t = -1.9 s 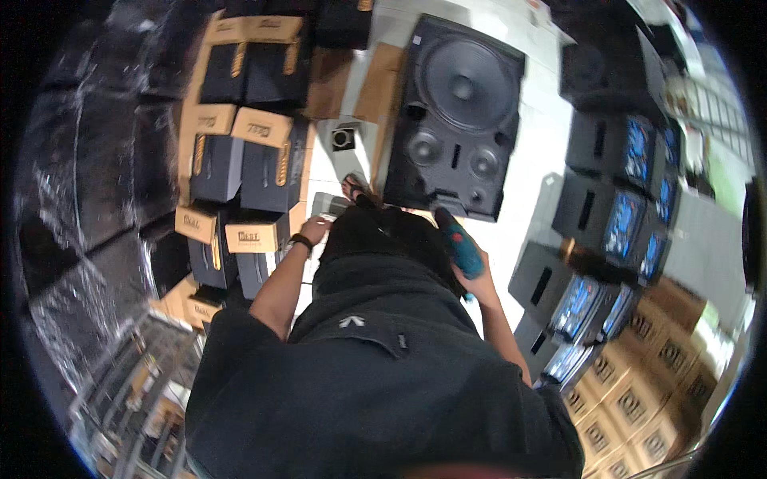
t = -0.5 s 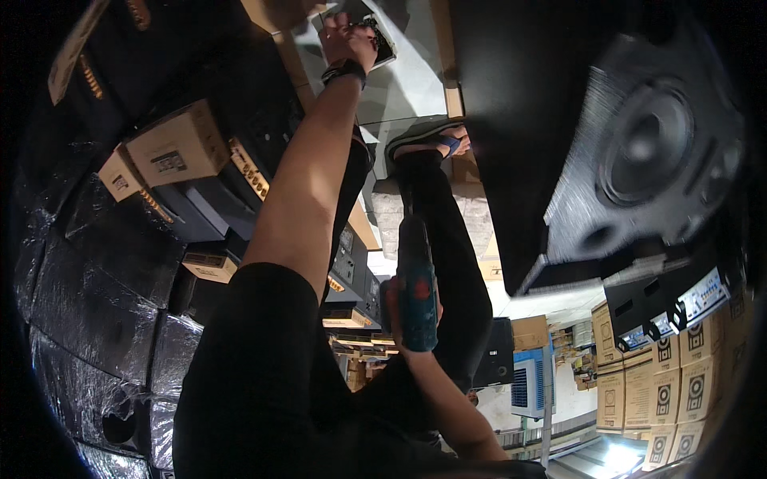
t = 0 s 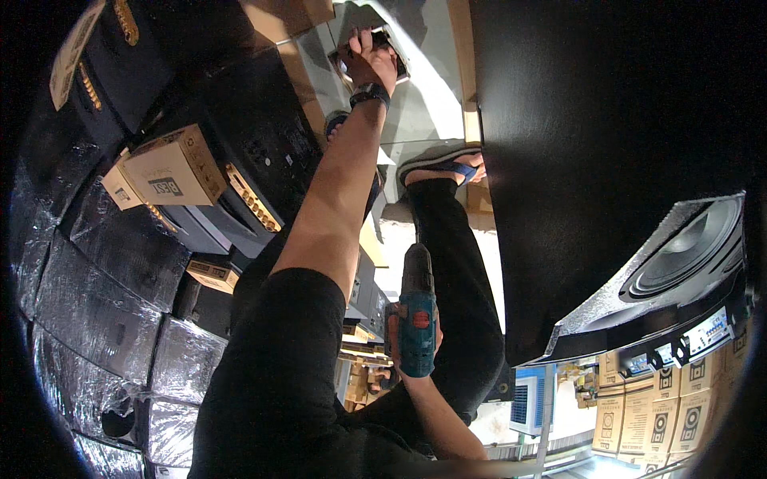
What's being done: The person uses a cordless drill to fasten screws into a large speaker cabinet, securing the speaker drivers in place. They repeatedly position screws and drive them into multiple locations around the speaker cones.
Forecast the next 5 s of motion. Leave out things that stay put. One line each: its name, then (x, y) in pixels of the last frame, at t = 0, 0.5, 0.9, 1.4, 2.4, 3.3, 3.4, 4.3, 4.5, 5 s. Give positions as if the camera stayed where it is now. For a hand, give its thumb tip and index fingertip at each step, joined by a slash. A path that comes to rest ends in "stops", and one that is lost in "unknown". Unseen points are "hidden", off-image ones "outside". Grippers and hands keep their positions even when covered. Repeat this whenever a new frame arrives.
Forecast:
teal cordless drill: (417, 315) (391, 456) hidden hidden hidden hidden hidden (334, 470) (397, 431) (489, 428)
small dark screw: hidden hidden hidden hidden hidden hidden hidden (587, 331) (582, 333) (610, 346)
left hand: (387, 50)/(380, 47) (259, 309)/(277, 267) unknown
right hand: (400, 317)/(414, 298) (376, 457)/(402, 438) unknown

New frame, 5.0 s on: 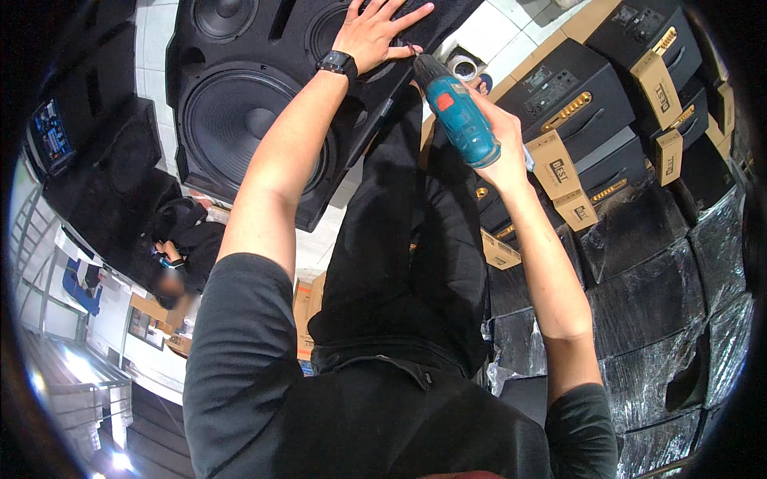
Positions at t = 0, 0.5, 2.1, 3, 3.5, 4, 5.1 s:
teal cordless drill: (454, 108) (442, 98) (423, 102) (390, 91) (380, 93) (391, 103) (395, 100)
left hand: (417, 51)/(429, 5) (420, 52)/(433, 3) (420, 49)/(429, 4) (420, 50)/(439, 11) (422, 53)/(436, 11) (376, 56)/(375, 36) (426, 57)/outside
right hand: (452, 126)/(459, 82) (440, 121)/(445, 80) (424, 130)/(437, 78) (393, 124)/(419, 65) (385, 123)/(414, 68) (390, 134)/(421, 74) (381, 126)/(409, 73)

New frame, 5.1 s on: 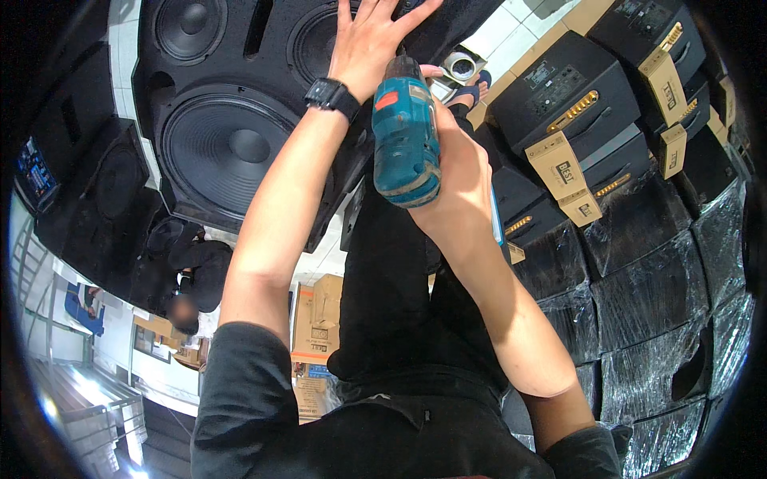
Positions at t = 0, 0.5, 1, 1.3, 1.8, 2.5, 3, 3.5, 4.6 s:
teal cordless drill: (404, 129) (410, 121) (415, 119) (416, 120) (416, 125) (419, 122) (414, 128) (419, 122) (430, 113)
left hand: (431, 66)/outside (427, 60)/(434, 3) (425, 48)/(428, 1) (421, 47)/(405, 5) (417, 49)/(383, 11) (427, 48)/(400, 7) (440, 52)/(408, 7) (445, 59)/(402, 4) (430, 52)/(399, 6)
right hand: (389, 161)/(419, 93) (389, 159)/(418, 95) (399, 157)/(420, 96) (401, 149)/(418, 102) (391, 152)/(424, 95) (404, 149)/(422, 103) (400, 151)/(422, 106) (402, 148)/(417, 99) (412, 143)/(423, 98)

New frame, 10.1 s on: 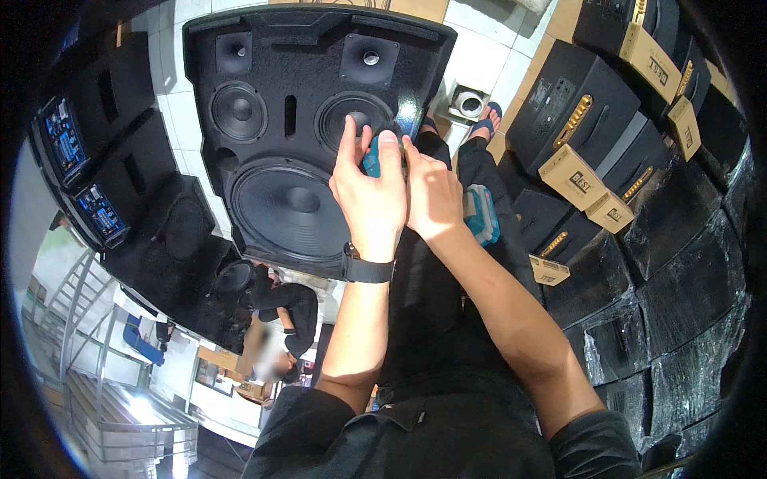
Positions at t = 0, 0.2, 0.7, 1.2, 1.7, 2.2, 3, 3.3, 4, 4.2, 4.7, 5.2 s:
teal cordless drill: (388, 156) (386, 153) (384, 155) (386, 155) (390, 163) (386, 176) (565, 183) (536, 166) (518, 158) (547, 210) (589, 435) (495, 467)
left hand: (381, 133)/(347, 121) (376, 134)/(346, 122) (378, 134)/(346, 123) (376, 134)/(345, 126) (370, 136)/(353, 125) (337, 161)/(336, 150) (447, 138)/(444, 137) (441, 101)/(445, 94) (455, 104)/(451, 102) (476, 142)/(470, 134) outside/(404, 471) outside
right hand: (408, 176)/(409, 138) (409, 172)/(408, 139) (410, 167)/(408, 134) (411, 166)/(409, 134) (413, 173)/(408, 131) (413, 190)/(403, 141) (552, 187)/(565, 174) (528, 162)/(530, 159) (508, 164)/(513, 154) (529, 218)/(536, 206) (566, 433)/(574, 437) (484, 455)/(476, 465)

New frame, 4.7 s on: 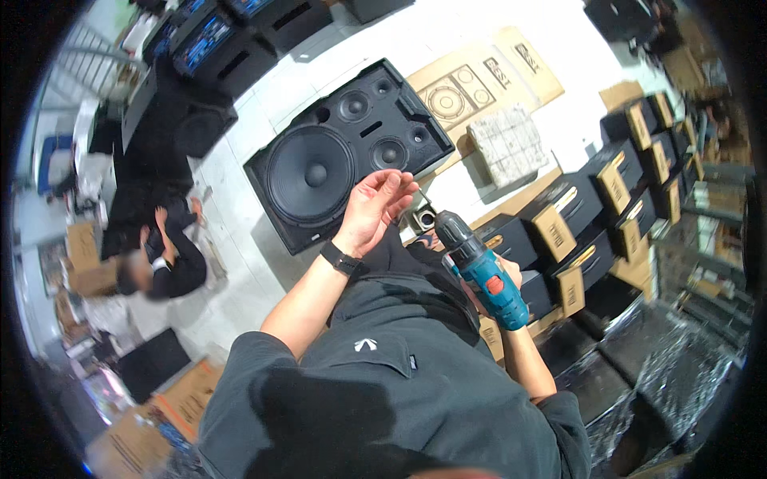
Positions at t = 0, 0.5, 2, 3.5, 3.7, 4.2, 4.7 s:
teal cordless drill: (482, 272) (408, 288) (433, 237) (385, 207) (384, 207) (382, 200) (381, 197)
small dark screw: (409, 180) (303, 232) hidden (383, 177) stops
left hand: (392, 177)/(401, 174) (288, 228)/(301, 221) (140, 436)/(120, 444) (380, 189)/(395, 175) (381, 190)/(398, 176) (381, 186)/(401, 178) (381, 181)/(401, 171)
right hand: (463, 281)/(472, 261) (389, 301)/(392, 279) (380, 229)/(386, 207) (378, 213)/(388, 201) (377, 212)/(387, 200) (373, 206)/(384, 195) (371, 203)/(383, 192)

